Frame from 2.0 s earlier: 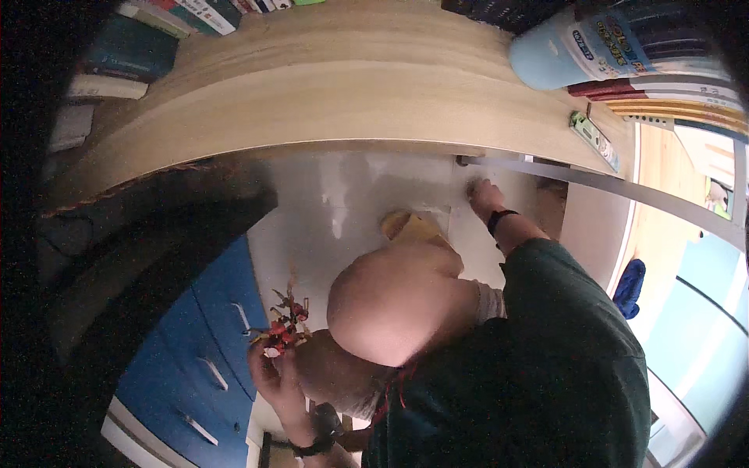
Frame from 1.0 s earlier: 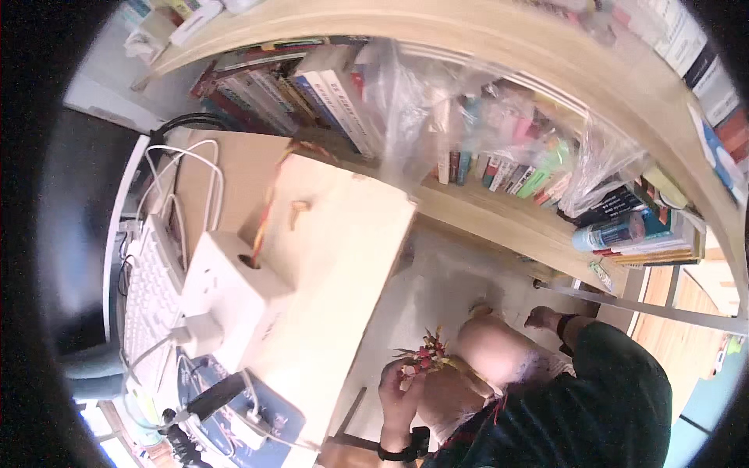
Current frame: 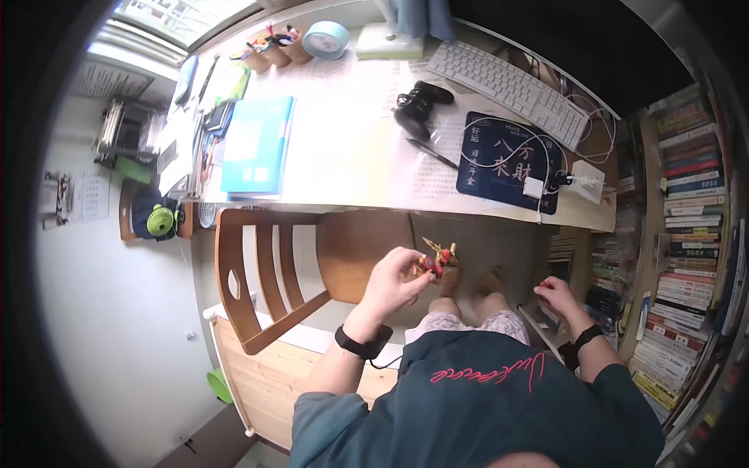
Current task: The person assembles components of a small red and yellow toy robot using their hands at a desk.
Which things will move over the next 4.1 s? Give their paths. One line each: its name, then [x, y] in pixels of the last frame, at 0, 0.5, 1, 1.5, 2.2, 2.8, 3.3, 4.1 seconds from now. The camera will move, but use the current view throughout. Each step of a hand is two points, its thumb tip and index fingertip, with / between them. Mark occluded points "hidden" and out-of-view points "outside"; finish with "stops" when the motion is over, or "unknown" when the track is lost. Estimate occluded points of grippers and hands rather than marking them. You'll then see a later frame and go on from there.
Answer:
red and yellow toy robot: [438, 261] [362, 216] [346, 180] [347, 171] [359, 177] [359, 177] [359, 177] [363, 173]
small red and black robot part: [544, 284] [428, 195] [403, 157] [398, 165] [398, 165] [398, 165] [398, 165] hidden
left hand: [429, 273]/[423, 260] [368, 224]/[360, 217] [353, 188]/[343, 184] [357, 181]/[349, 168] [346, 205]/[336, 184] [347, 208]/[342, 199] [345, 197]/[335, 186] [328, 194]/[325, 182]
right hand: [535, 287]/[540, 287] [424, 203]/[430, 194] [420, 175]/[415, 152] [599, 220]/[604, 222] [592, 253]/[594, 252] [398, 157]/[399, 157] [410, 175]/[405, 167] [378, 160]/[379, 169]

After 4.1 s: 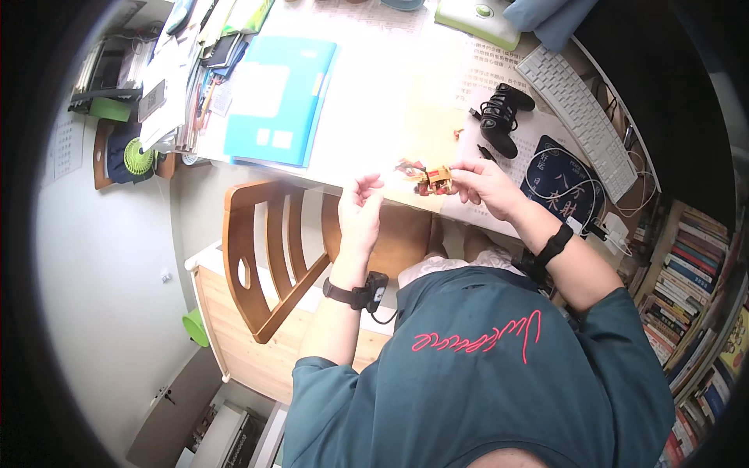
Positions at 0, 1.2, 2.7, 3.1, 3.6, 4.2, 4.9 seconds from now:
red and yellow toy robot: [431, 179] [430, 199] [429, 184] [433, 185] [445, 181] [441, 187] [431, 183]
left hand: [379, 189]/[375, 170] [408, 189]/[414, 191] [410, 182]/[412, 174] [402, 187]/[412, 174] [429, 204]/[425, 178] [425, 200]/[426, 179] [407, 195]/[411, 177]

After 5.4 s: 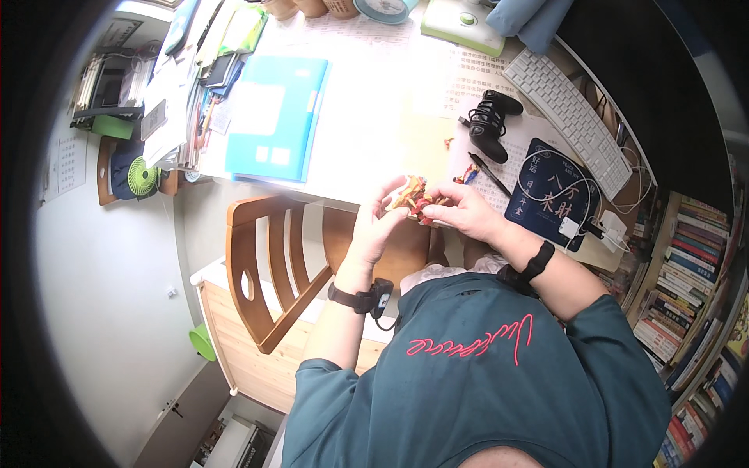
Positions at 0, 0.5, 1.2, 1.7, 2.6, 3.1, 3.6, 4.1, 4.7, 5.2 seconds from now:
red and yellow toy robot: [414, 200] [412, 209] [398, 215] [403, 219] [402, 219] [409, 216] [413, 215] [421, 215] [419, 223] [415, 219]
small red and black robot part: [458, 180] [458, 180] [458, 180] [458, 180] [443, 167] [454, 168] [452, 174] [441, 189] [437, 192] [436, 186]
left hand: [405, 205]/[405, 177] [409, 205]/[408, 187] [393, 204]/[392, 194] [401, 209]/[397, 197] [398, 207]/[396, 196] [405, 202]/[403, 191] [408, 205]/[408, 192] [411, 209]/[415, 190] [393, 201]/[411, 186] [380, 186]/[421, 187]
right hand: [427, 207]/[421, 202] [420, 224]/[416, 207] [470, 177]/[473, 181] [466, 174]/[465, 187] [444, 176]/[437, 164] [457, 179]/[440, 163] [458, 181]/[440, 170] [442, 206]/[435, 190] [436, 209]/[428, 193] [441, 196]/[428, 184]

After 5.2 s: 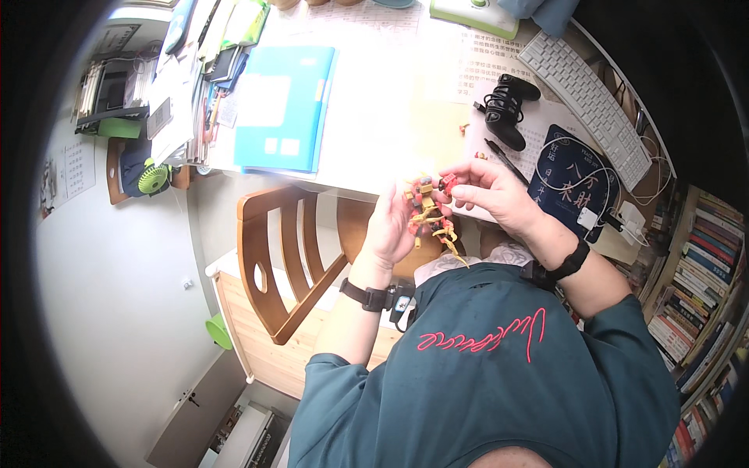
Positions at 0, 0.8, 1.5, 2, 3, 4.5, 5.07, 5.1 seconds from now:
red and yellow toy robot: [429, 209] [403, 215] [427, 204] [415, 210] [420, 204] [435, 206] [437, 212] [437, 212]
left hand: [392, 176]/[435, 176] [379, 179]/[429, 182] [398, 183]/[431, 171] [386, 175]/[431, 168] [394, 176]/[431, 169] [423, 183]/[435, 178] [425, 190]/[439, 184] [425, 191]/[439, 184]

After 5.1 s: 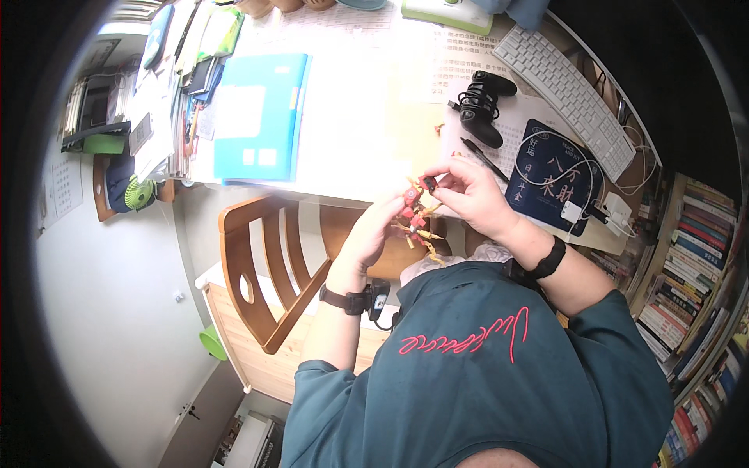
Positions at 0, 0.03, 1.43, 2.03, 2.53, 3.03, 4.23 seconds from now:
red and yellow toy robot: [414, 215] [414, 215] [421, 216] [400, 193] [399, 191] [406, 188] [424, 178]
left hand: [401, 194]/[415, 186] [401, 195]/[415, 186] [414, 194]/[425, 196] [403, 182]/[405, 178] [402, 184]/[400, 174] [406, 169]/[401, 170] [405, 177]/[401, 170]
right hand: [439, 188]/[428, 172] [438, 188]/[427, 173] [442, 198]/[431, 182] [465, 170]/[466, 162] [465, 163]/[464, 151] [438, 177]/[437, 168] [440, 170]/[434, 163]

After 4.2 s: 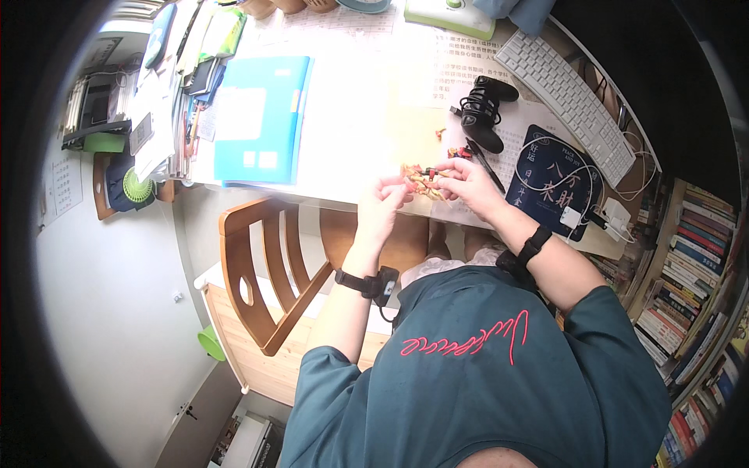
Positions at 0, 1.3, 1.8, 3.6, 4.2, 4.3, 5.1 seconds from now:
left hand: [405, 181]/[401, 175] [414, 195]/[408, 187] [412, 195]/[408, 189] [416, 182]/[410, 171] [399, 179]/[396, 172] [397, 181]/[391, 173] [389, 173]/[390, 173]
right hand: [440, 174]/[434, 168] [445, 188]/[441, 183] [447, 187]/[447, 189] [459, 187]/[465, 178] [456, 205]/[446, 187] [457, 207]/[448, 191] [459, 184]/[453, 175]

